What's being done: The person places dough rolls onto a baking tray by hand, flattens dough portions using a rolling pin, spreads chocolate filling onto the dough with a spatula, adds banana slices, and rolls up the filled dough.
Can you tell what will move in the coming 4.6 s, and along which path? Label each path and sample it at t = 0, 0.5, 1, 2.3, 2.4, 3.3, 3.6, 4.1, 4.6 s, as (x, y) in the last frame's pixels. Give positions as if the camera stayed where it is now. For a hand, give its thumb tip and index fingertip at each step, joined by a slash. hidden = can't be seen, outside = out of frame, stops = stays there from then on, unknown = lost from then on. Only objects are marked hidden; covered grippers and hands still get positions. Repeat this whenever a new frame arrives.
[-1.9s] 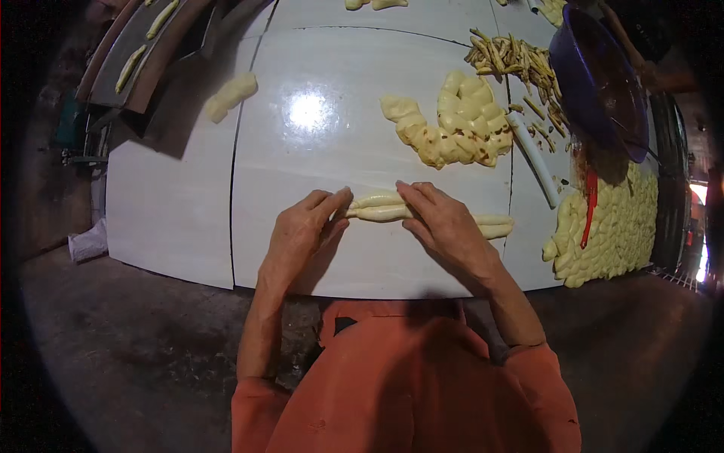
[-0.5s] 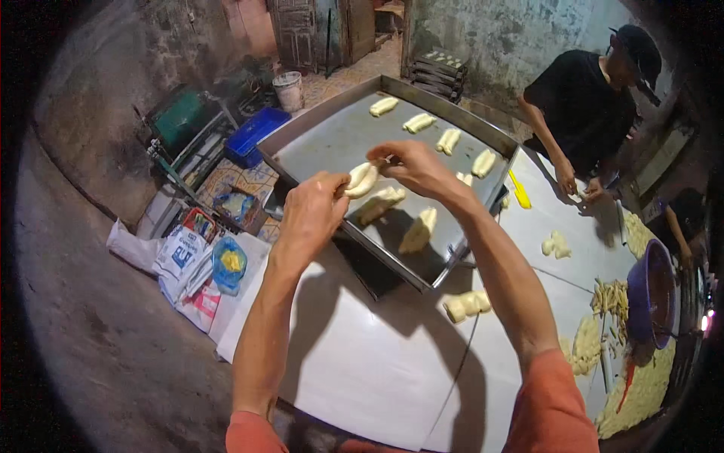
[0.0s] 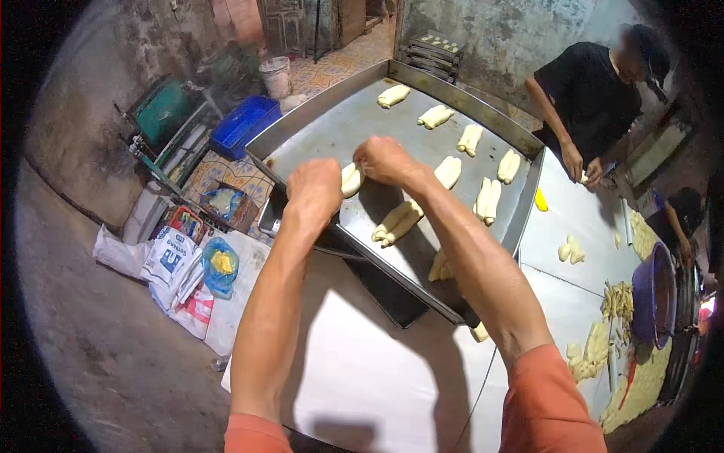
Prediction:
shaped dough roll: (578, 409) (578, 409) (578, 409) (485, 278) (408, 207) hidden hidden hidden (304, 147)
left hand: (339, 190)/(328, 182) (313, 192)/(317, 182) (363, 246)/(379, 198) (466, 296)/(456, 265) (394, 223)/(378, 192) (265, 178)/(249, 146) (234, 398)/(224, 394) (278, 402)/(287, 406) outside
right hand: (363, 161)/(355, 155) (386, 157)/(365, 144) (625, 363)/(627, 352) (512, 272)/(512, 252) (441, 198)/(436, 179) (383, 172)/(368, 154) (510, 309)/(498, 299) (509, 405)/(503, 398) outside/(463, 438)

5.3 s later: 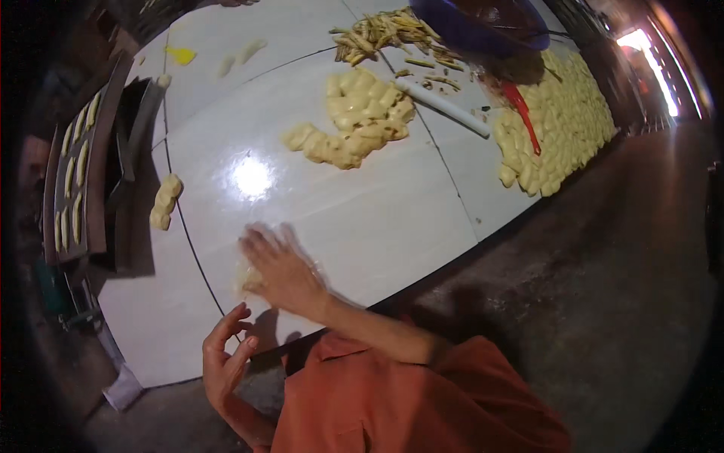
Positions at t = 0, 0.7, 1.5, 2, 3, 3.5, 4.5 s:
clear plastic bag: (251, 280) (249, 270) (194, 372) (219, 378) hidden hidden hidden
dough portion: (173, 186) (173, 186) (173, 186) (173, 186) (207, 164) (215, 171) (271, 273)
left hand: (257, 337)/(242, 302) (212, 347)/(198, 320) (206, 393)/(170, 372) (209, 378)/(207, 383) (210, 364)/(208, 362) (159, 332)/(151, 315) (251, 279)/(235, 260)
right hand: (251, 286)/(244, 239) (208, 317)/(197, 282) (176, 365)/(177, 355) (202, 387)/(201, 373) (191, 166)/(199, 148) (204, 166)/(212, 161) (270, 271)/(265, 257)

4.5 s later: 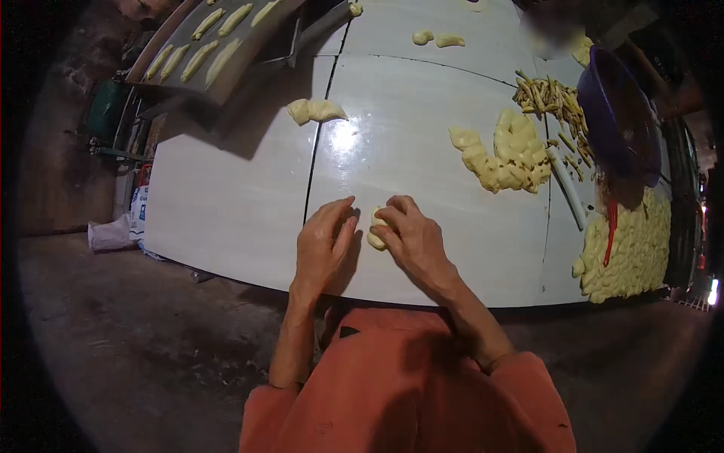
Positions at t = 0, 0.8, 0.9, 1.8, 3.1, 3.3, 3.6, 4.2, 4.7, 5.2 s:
dough portion: (379, 229) (374, 231) (376, 230) (383, 222) (383, 222) (383, 222) (383, 222) (384, 223) (379, 212) (379, 212)
dough portion: (325, 111) (325, 111) (325, 111) (325, 111) (325, 111) (325, 111) (325, 111) (325, 111) (316, 110) (464, 228)
white rolling pin: (568, 187) (568, 187) (568, 187) (388, 208) (380, 235) (379, 204) (377, 171) (432, 142) stops
left hand: (359, 222)/(354, 197) (381, 277)/(362, 231) (383, 276)/(365, 231) (365, 186)/(350, 157) (365, 241)/(345, 207) (348, 177)/(333, 147) (341, 120)/(329, 91) (389, 222)/(378, 178) (311, 126)/(307, 100) (331, 155)/(325, 126)
right hand: (378, 227)/(378, 212) (493, 218)/(506, 193) (530, 209)/(544, 189) (409, 187)/(419, 156) (405, 235)/(400, 204) (401, 170)/(405, 142) (386, 141)/(390, 106) (379, 219)/(389, 175) (326, 119)/(326, 107) (461, 236)/(462, 219)

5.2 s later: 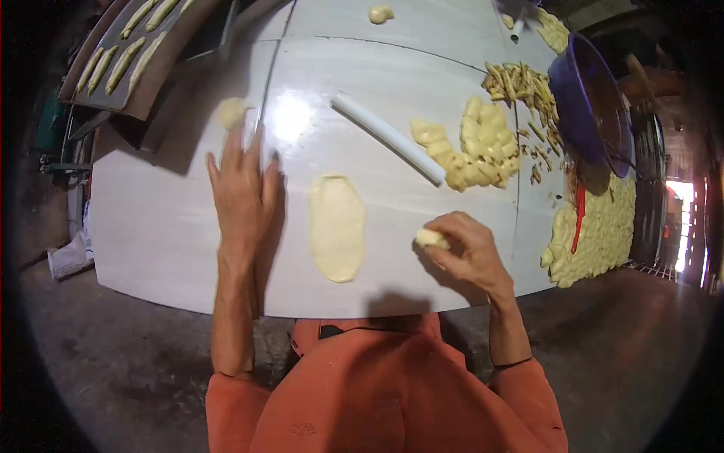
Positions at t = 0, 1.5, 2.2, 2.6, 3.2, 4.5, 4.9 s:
dough portion: (430, 239) (429, 239) (429, 239) (429, 239) (429, 239) (412, 232) (413, 231)
white rolling pin: (389, 138) (407, 247) (412, 199) (416, 248) (412, 241) (457, 178) (457, 178)
left hand: (272, 163)/(262, 129) (398, 253)/(377, 219) (389, 166)/(375, 122) (398, 242)/(387, 207) (398, 237)/(376, 202) (394, 218)/(366, 177) (240, 107)/(229, 107)
right hand: (426, 246)/(426, 225) (430, 245)/(423, 218) (433, 214)/(435, 189) (431, 254)/(425, 221) (428, 231)/(426, 200) (415, 225)/(416, 183) (414, 204)/(413, 184)

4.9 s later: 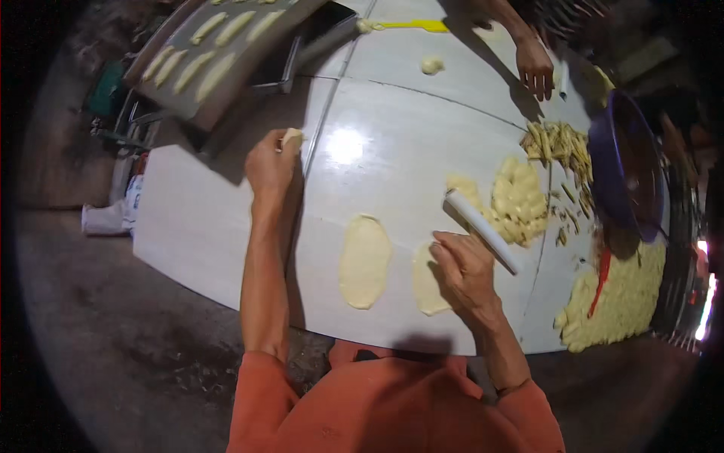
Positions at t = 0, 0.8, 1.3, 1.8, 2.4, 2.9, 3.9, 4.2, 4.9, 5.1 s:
dough portion: (291, 139) (492, 297) (485, 298) (484, 296) (483, 293) (483, 293) (483, 293) (483, 293) (494, 292) (489, 296)
white rolling pin: (483, 231) (483, 231) (483, 231) (483, 231) (501, 294) (509, 251) (500, 322) (495, 284) (544, 250) (548, 258)
left hand: (298, 135)/(288, 132) (484, 320)/(490, 304) (476, 324)/(484, 303) (481, 329)/(483, 293) (474, 322)/(475, 294) (492, 220)/(486, 183) (475, 331)/(478, 302) (474, 269)/(465, 236) (489, 283)/(496, 252) (491, 290)/(489, 250)
right hand: (436, 249)/(438, 231) (491, 292)/(491, 277) (486, 319)/(495, 280) (488, 325)/(497, 288) (514, 297)/(515, 273) (521, 216)/(541, 187) (499, 323)/(502, 305) (505, 262)/(517, 234) (534, 266)/(547, 245) (484, 298)/(497, 250)

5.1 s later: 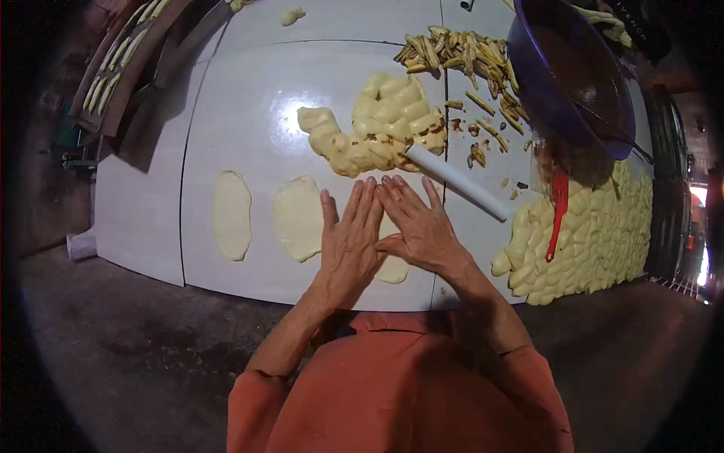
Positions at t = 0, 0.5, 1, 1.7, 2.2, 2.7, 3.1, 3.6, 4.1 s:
red spatula: (559, 211) (559, 211) (559, 211) (559, 211) (558, 205) (605, 113) (562, 108) (575, 117) (583, 127)
left hand: (395, 234)/(380, 186) (396, 302)/(379, 255) (343, 289)/(314, 245) (315, 228)/(281, 186) (290, 229)/(259, 197) (285, 251)/(245, 249) (281, 257)/(243, 255) (286, 255)/(247, 252) (297, 251)/(254, 246)
right hand: (380, 243)/(388, 185) (392, 306)/(389, 254) (335, 299)/(326, 245) (317, 231)/(322, 186) (552, 212)/(566, 205) (604, 117)/(600, 110) (559, 108)/(555, 102) (572, 116)/(565, 118) (577, 127)/(566, 125)

